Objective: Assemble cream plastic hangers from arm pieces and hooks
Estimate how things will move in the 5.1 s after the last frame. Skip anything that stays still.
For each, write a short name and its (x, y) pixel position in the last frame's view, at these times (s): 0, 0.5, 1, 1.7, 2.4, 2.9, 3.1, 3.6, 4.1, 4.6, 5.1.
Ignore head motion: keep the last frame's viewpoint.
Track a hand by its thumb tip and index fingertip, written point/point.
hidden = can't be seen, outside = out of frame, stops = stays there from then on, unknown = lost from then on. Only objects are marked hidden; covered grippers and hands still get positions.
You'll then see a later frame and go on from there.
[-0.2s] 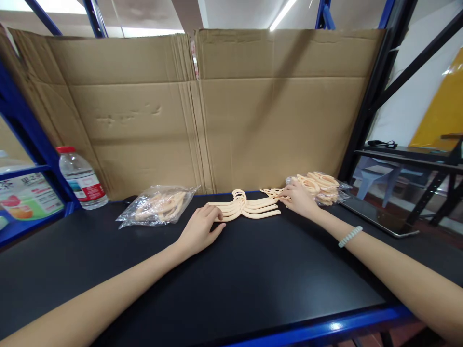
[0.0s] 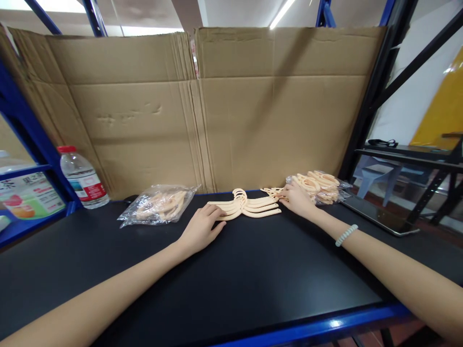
cream plastic hanger: (242, 212) (242, 212) (240, 203) (235, 201) (234, 202) (230, 199) (230, 199) (232, 201) (237, 206) (238, 203) (233, 197)
cream hooked arm piece: hidden (289, 188) (298, 185) (285, 193) (283, 193) (280, 188) (283, 186) (283, 189) (278, 191) (284, 189) (286, 188)
right hand: (280, 198)/(277, 199) (282, 186)/(280, 188) (291, 183)/(288, 183) (278, 202)/(282, 200) (277, 205)/(281, 204) (275, 207)/(280, 206) (276, 205)/(277, 202) (278, 201)/(277, 201) (275, 205)/(279, 207) (274, 204)/(282, 204) (276, 199)/(283, 199)

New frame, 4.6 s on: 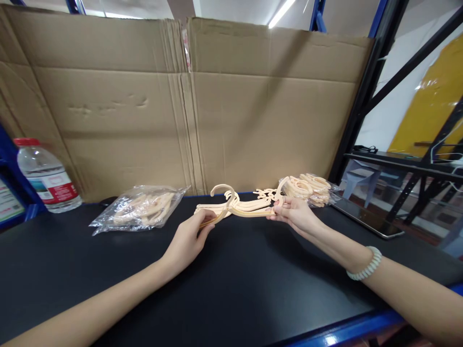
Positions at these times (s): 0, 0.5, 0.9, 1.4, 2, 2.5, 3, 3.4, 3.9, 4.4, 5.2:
cream plastic hanger: (231, 207) (225, 200) (217, 204) (236, 236) (232, 237) stops
cream plastic hanger: (236, 210) (236, 210) (236, 210) (236, 210) (236, 210) (236, 210) (236, 210) (236, 210) (236, 214) (232, 207) (229, 199)
cream hooked arm piece: (279, 192) (281, 192) (282, 211) (316, 259) (293, 234) (297, 231) stops
cream hooked arm piece: hidden hidden hidden hidden hidden hidden hidden hidden (290, 197) (293, 193) (289, 187)
left hand: (213, 224)/(215, 220) (213, 224)/(218, 218) (201, 223)/(204, 219) (210, 251)/(218, 250) (210, 242)/(209, 244) (203, 221)/(207, 217) (203, 220)/(206, 216) (203, 221)/(207, 217) (205, 219)/(208, 219) (205, 216)/(206, 218) (203, 220)/(204, 220)
right hand: (268, 208)/(277, 207) (271, 203)/(277, 203) (286, 204)/(281, 200) (291, 247)/(282, 239) (279, 229)/(280, 230) (289, 205)/(281, 205) (290, 207)/(283, 207) (287, 204)/(284, 206) (288, 198)/(285, 199) (295, 191)/(294, 192) (281, 198)/(282, 198)

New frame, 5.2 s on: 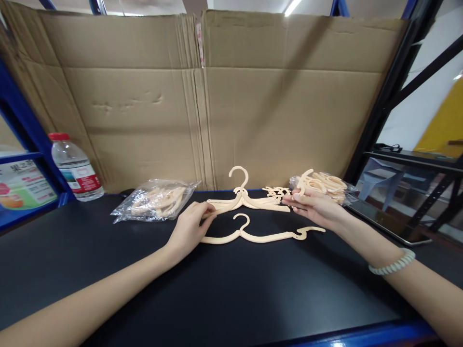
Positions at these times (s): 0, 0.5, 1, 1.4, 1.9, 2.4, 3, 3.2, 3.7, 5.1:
cream plastic hanger: (241, 194) (242, 200) (243, 201) (244, 203) (244, 197) (240, 198) (244, 232) (245, 236) (244, 238) (244, 228)
cream hooked arm piece: (302, 185) (298, 189) (294, 194) (296, 195) (303, 190) (308, 191) (311, 229) (314, 237) (311, 237) (307, 228)
left hand: (213, 214)/(214, 214) (211, 215)/(213, 216) (212, 216)/(214, 217) (214, 216)/(215, 217) (218, 219)/(221, 213) (206, 220)/(205, 222) (202, 238)/(199, 245) (204, 242)/(201, 250) (206, 251)/(209, 244) (213, 219)/(213, 218)
right hand: (292, 196)/(293, 196) (290, 201)/(290, 200) (287, 204)/(289, 207) (284, 207)/(290, 208) (289, 198)/(294, 199) (298, 193)/(293, 192) (314, 228)/(309, 225) (314, 239)/(311, 234) (298, 237)/(288, 225) (291, 195)/(288, 197)

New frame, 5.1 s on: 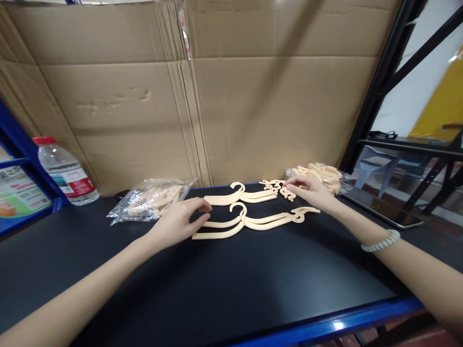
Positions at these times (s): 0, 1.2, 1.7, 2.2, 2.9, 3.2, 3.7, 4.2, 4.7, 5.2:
cream plastic hanger: (239, 198) (239, 198) (239, 198) (240, 197) (249, 165) (236, 183) (233, 185) (231, 185) (232, 189) (230, 191)
cream hooked arm piece: hidden hidden hidden hidden hidden hidden (293, 193) (297, 177) (277, 176) (282, 191)
left hand: (209, 215)/(210, 214) (212, 217)/(215, 210) (207, 206)/(209, 206) (207, 205)/(209, 205) (203, 200)/(198, 181) (210, 206)/(216, 202) (208, 207)/(212, 204) (208, 207)/(211, 203) (209, 207)/(212, 206) (209, 208)/(211, 207)
right hand: (286, 187)/(284, 189) (291, 188)/(287, 190) (277, 200)/(269, 198) (274, 200)/(273, 201) (282, 187)/(288, 189) (279, 192)/(283, 193) (289, 198)/(287, 198) (295, 174)/(292, 176) (281, 190)/(283, 189) (279, 196)/(281, 197)

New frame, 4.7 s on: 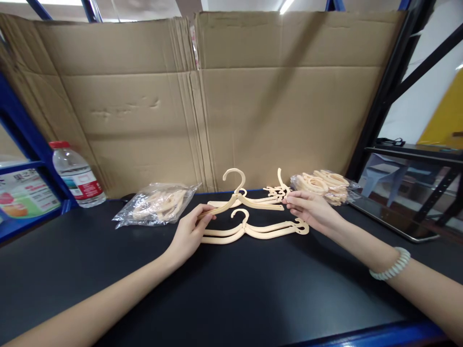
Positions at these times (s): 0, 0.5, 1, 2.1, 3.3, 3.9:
cream plastic hanger: (237, 196) (236, 198) (242, 201) (242, 200) (241, 196) (235, 210)
cream hooked arm piece: (282, 183) (287, 199) (294, 201) (295, 204) (299, 196) (303, 196)
left hand: (213, 213)/(216, 212) (213, 214)/(215, 213) (213, 215)/(217, 214) (216, 216)/(218, 215) (216, 217)/(220, 216) (203, 227)/(202, 232)
right hand: (287, 198)/(288, 196) (284, 204)/(286, 205) (282, 210)/(289, 210) (284, 210)/(295, 213) (282, 208)/(294, 209) (298, 192)/(295, 194)

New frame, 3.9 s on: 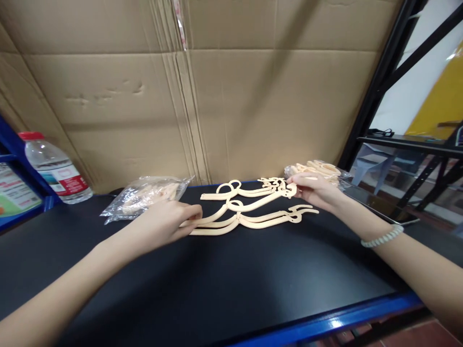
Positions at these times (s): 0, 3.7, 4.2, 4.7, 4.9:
cream plastic hanger: (229, 202) (238, 220) stops
cream plastic hanger: (237, 192) (237, 192) (236, 191) (250, 163) (241, 167)
cream hooked arm piece: (296, 186) (299, 214) stops
right hand: (291, 182)/(288, 184) (284, 184)/(283, 185) (268, 195)/(268, 196) (287, 178)/(291, 181) (285, 185)/(292, 189)

